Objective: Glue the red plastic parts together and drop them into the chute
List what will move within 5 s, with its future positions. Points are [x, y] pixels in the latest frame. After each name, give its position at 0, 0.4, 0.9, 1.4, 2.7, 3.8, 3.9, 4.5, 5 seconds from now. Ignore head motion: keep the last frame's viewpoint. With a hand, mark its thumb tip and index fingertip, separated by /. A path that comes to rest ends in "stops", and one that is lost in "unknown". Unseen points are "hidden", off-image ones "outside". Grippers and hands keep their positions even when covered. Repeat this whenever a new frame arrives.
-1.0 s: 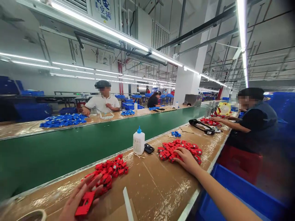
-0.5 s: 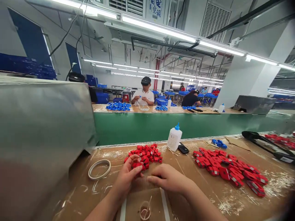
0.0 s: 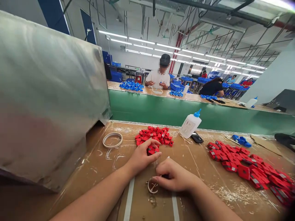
red plastic part: [153, 149] [154, 157] [154, 159] [154, 159] [153, 155] [154, 157] [154, 158] [154, 159] [150, 151]
thin wooden glue stick: [153, 187] [164, 166] [161, 160] [160, 157] [155, 183] [160, 159] [160, 157] [159, 156] [156, 181]
left hand: [161, 153]/[159, 145] [163, 165]/[160, 156] [162, 169]/[159, 159] [162, 167]/[159, 159] [161, 161]/[158, 154] [161, 163]/[159, 157] [162, 163]/[160, 157] [162, 163]/[160, 158] [160, 155]/[156, 149]
right hand: [153, 182]/[167, 181] [166, 158]/[177, 166] [162, 155]/[173, 162] [162, 153]/[173, 161] [156, 182]/[169, 182] [162, 155]/[172, 162] [163, 154]/[172, 162] [162, 153]/[172, 162] [161, 155]/[168, 163]

